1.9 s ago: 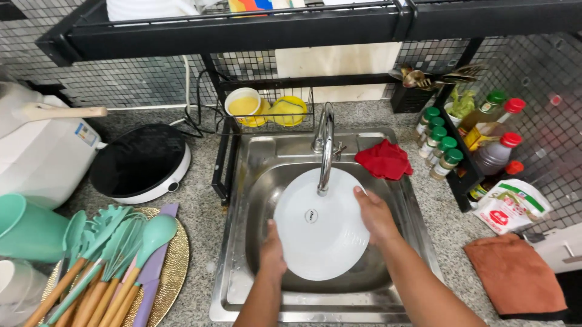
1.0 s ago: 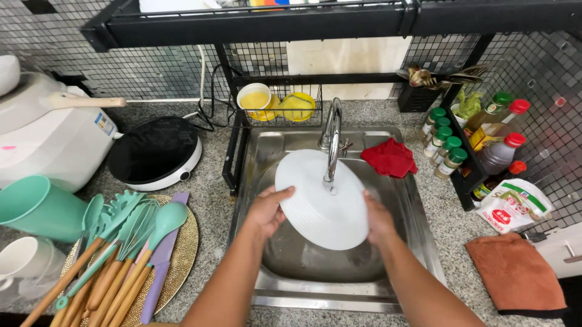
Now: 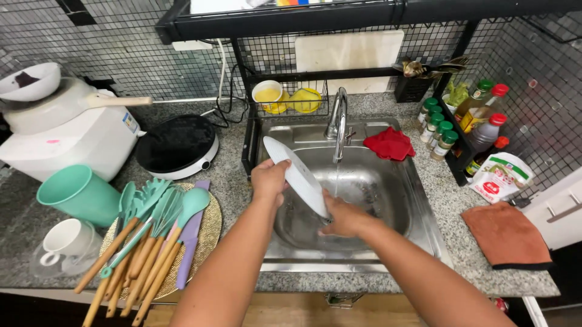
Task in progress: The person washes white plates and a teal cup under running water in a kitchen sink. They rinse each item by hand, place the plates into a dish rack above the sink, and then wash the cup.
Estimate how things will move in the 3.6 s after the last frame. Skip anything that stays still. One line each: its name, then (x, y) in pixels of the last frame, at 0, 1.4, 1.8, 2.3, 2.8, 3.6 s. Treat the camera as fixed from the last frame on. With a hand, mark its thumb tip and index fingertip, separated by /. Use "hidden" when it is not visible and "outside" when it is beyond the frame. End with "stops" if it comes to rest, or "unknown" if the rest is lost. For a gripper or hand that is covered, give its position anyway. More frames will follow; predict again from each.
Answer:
white ribbed plate: (297, 178) (328, 140) (522, 14) outside outside outside
left hand: (289, 161)/(289, 158) (343, 149)/(332, 134) outside outside outside outside
right hand: (323, 233)/(326, 190) (372, 204)/(369, 169) (525, 116)/(540, 65) outside outside outside

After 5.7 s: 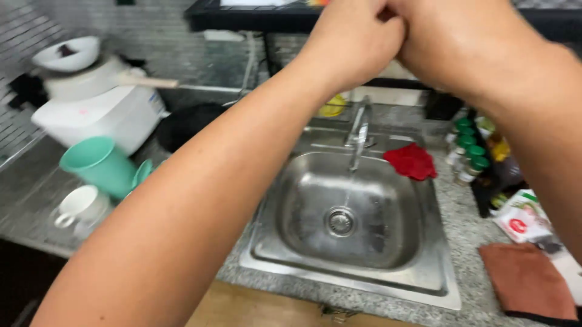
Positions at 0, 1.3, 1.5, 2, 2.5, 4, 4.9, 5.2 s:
round gold textured plate: hidden (210, 227) (210, 225) (214, 221) (224, 221) (304, 236) (343, 227) (343, 232)
bunch of teal wooden-handled utensils: (143, 174) (203, 218) (203, 216) (206, 213) (214, 213) (296, 226) (349, 211) (351, 216)
left hand: (401, 16)/(401, 16) (171, 198)/(155, 201) (174, 196)/(156, 200) (182, 190)/(163, 194) (191, 192)/(166, 194) (280, 205)/(243, 200) (346, 166)/(320, 171) (355, 177)/(331, 174)

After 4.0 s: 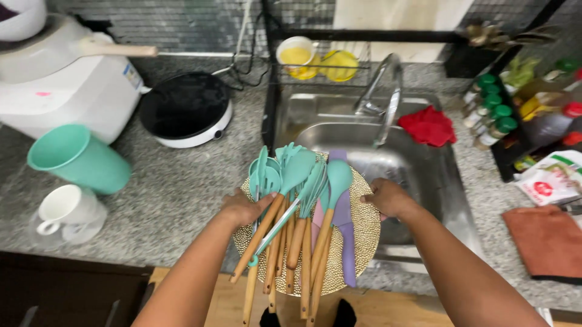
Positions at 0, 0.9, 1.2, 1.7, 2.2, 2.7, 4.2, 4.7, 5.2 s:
large teal cup: (78, 160) (78, 160) (78, 160) (78, 160) (78, 160) (78, 160) (359, 175) (377, 172) (369, 170)
round gold textured plate: (307, 224) (347, 206) (348, 211) (342, 206) (357, 198) stops
bunch of teal wooden-handled utensils: (298, 216) (354, 192) (357, 197) (356, 192) (350, 186) stops
small white mug: (69, 208) (69, 208) (69, 208) (69, 208) (69, 208) (69, 208) (274, 179) (318, 167) (319, 161)
clear glass bowl: (69, 224) (69, 224) (69, 224) (69, 224) (69, 224) (69, 224) (271, 195) (315, 180) (319, 173)
left hand: (278, 195)/(233, 189) (351, 140)/(319, 147) (361, 151)/(331, 149) (355, 159)/(340, 145) (247, 186)/(241, 171) (99, 211)/(92, 201) (270, 217)/(274, 213) (320, 198)/(321, 198) (363, 197)/(345, 157)
right hand: (360, 199)/(368, 194) (391, 225)/(386, 222) (384, 235)/(380, 233) (379, 213)/(393, 194) (270, 195)/(267, 194) (100, 182)/(79, 174) (361, 185)/(359, 176) (381, 181)/(377, 171) (381, 168)/(379, 158)

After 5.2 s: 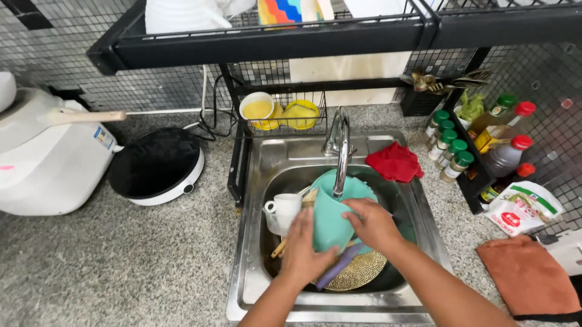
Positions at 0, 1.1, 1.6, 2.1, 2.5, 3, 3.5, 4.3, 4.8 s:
large teal cup: (335, 216) (346, 220) (349, 235) (344, 205) (345, 182) (331, 193) (344, 200) (342, 197) (330, 191)
small white mug: (286, 210) (286, 210) (286, 210) (290, 207) (308, 234) (352, 254) stops
clear glass bowl: (286, 223) (286, 223) (286, 223) (289, 221) (311, 252) (356, 269) stops
left hand: (332, 246)/(308, 207) (314, 210)/(334, 215) (317, 221)/(328, 219) (306, 228)/(306, 223) (317, 274)/(320, 275) (297, 201)/(324, 205) (322, 199)/(338, 196) (318, 195)/(337, 193) (298, 198)/(321, 205)
right hand: (345, 215)/(343, 204) (349, 189)/(355, 184) (336, 221)/(342, 214) (343, 219)/(342, 213) (348, 214)/(343, 208) (339, 225)/(333, 222) (328, 215)/(326, 207) (326, 199)/(326, 192) (343, 218)/(339, 214)

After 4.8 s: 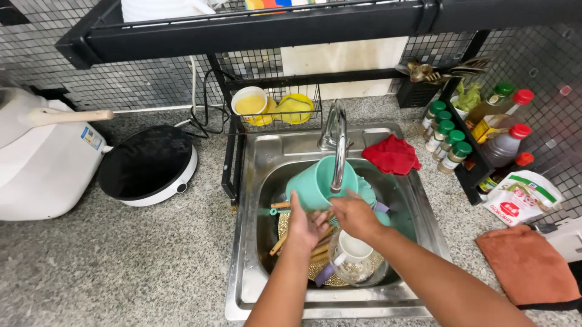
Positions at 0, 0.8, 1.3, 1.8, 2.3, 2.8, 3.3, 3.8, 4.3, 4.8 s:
large teal cup: (323, 184) (322, 191) (334, 195) (313, 198) (316, 197) (318, 196) (316, 192) (307, 197) (324, 196) (313, 205)
left hand: (291, 193)/(314, 199) (314, 199)/(333, 204) (337, 201)/(318, 193) (295, 203)/(319, 198) (292, 195)/(322, 194) (294, 195)/(319, 198) (296, 191)/(321, 192) (292, 193)/(313, 196) (334, 227)/(298, 181) (307, 194)/(306, 192)
right hand: (336, 211)/(332, 208) (336, 198)/(332, 195) (367, 204)/(359, 200) (314, 225)/(313, 212) (326, 231)/(310, 219) (296, 200)/(299, 190) (299, 194)/(298, 189) (332, 225)/(326, 219) (346, 182)/(340, 187) (323, 194)/(336, 181)

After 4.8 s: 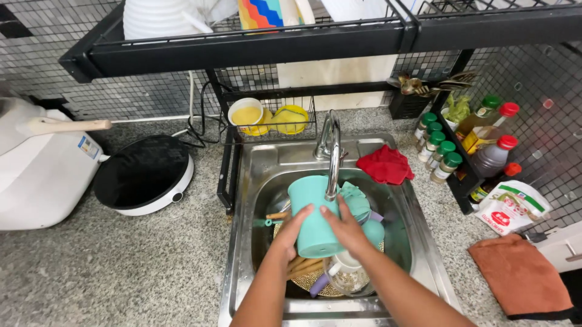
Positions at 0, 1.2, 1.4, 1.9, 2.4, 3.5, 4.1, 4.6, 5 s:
large teal cup: (316, 216) (329, 210) (320, 206) (318, 206) (329, 208) (294, 208) (311, 222) (307, 203) (307, 203)
left hand: (310, 206)/(309, 203) (306, 198)/(315, 201) (297, 200)/(303, 200) (293, 198)/(291, 197) (315, 199)/(315, 200) (262, 209)/(267, 212) (287, 210)/(278, 213) (297, 202)/(285, 213) (294, 198)/(321, 195)
right hand: (326, 206)/(339, 192) (326, 244)/(321, 229) (321, 222)/(316, 212) (318, 227)/(316, 217) (326, 249)/(319, 231) (327, 207)/(330, 195) (323, 220)/(330, 197) (310, 210)/(335, 182) (325, 195)/(328, 180)

